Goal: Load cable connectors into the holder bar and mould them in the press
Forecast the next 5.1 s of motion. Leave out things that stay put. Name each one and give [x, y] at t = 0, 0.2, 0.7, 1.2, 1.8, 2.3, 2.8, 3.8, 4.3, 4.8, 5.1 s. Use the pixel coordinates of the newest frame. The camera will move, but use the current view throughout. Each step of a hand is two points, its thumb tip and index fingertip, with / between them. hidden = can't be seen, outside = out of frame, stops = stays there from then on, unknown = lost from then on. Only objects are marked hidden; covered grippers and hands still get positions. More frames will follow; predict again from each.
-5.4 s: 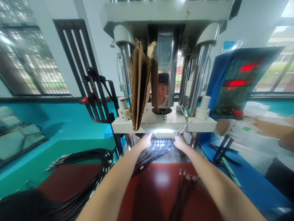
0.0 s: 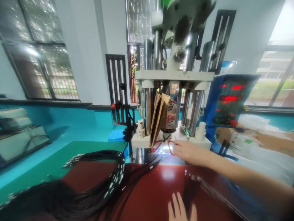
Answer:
red-handled scissors: [164, 145] [158, 143] [160, 136] stops
metal holder bar: [218, 196] [218, 196] [218, 196] [218, 196] [218, 196] [218, 196] [218, 196] [199, 203] [196, 202] [200, 204] [196, 204]
bunch of black cables with connectors: [191, 190] [191, 190] [191, 190] [191, 190] [190, 196] outside outside [191, 220] outside [193, 219] [193, 218]
right hand: [176, 154]/[174, 157] [169, 149]/[166, 150] [164, 138]/[164, 142] [176, 146]/[169, 144] [206, 197]/[199, 190] [199, 205]/[184, 192] [195, 212]/[183, 209] [202, 201]/[197, 209] [199, 204]/[196, 216] [204, 203]/[194, 197] [199, 206]/[191, 197]

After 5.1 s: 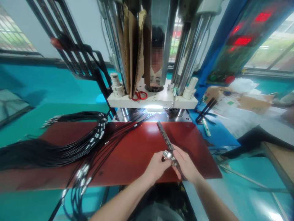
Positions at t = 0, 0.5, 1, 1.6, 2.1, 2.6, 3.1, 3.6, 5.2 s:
bunch of black cables with connectors: [166, 157] [157, 153] [163, 156] [151, 153] [162, 157] [160, 158] [158, 163] [159, 164] [155, 168]
left hand: [172, 161]/[172, 163] [162, 146]/[160, 151] [170, 157]/[167, 159] [160, 142]/[156, 147] [167, 148]/[164, 154] [163, 147]/[162, 153] [160, 148]/[157, 153] [163, 147]/[162, 155] unknown

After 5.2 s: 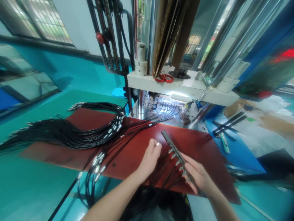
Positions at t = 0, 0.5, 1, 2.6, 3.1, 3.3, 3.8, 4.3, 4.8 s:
metal holder bar: [180, 160] [178, 159] [176, 159] [168, 142] stops
metal holder bar: hidden hidden hidden hidden hidden hidden [175, 114] [195, 131] [214, 155]
bunch of black cables with connectors: [150, 122] [150, 122] [150, 122] [158, 120] [156, 119] [157, 119] [175, 137] [195, 163] [196, 165]
bunch of black cables with connectors: [165, 173] [165, 171] [164, 170] hidden hidden hidden hidden [179, 159] [179, 159]

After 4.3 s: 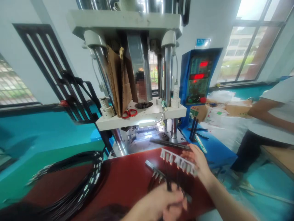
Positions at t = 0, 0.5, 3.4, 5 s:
metal holder bar: [171, 145] [195, 160] [171, 155] [171, 155]
bunch of black cables with connectors: [156, 182] [156, 182] [150, 213] [151, 143]
left hand: [182, 187]/[182, 200] [182, 192]/[184, 206] outside [155, 140]/[157, 142]
right hand: [189, 144]/[189, 145] [202, 166]/[201, 163] [184, 189]/[175, 181] unknown

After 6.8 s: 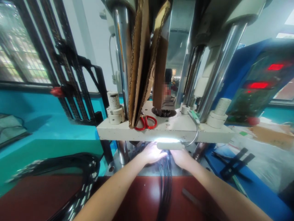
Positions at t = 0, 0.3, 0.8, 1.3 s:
left hand: [168, 153]/[169, 146] [169, 153]/[168, 146] [167, 148]/[166, 142] [160, 154]/[160, 144]
right hand: [172, 149]/[166, 146] [170, 150]/[166, 148] [174, 146]/[169, 144] [166, 148]/[160, 146]

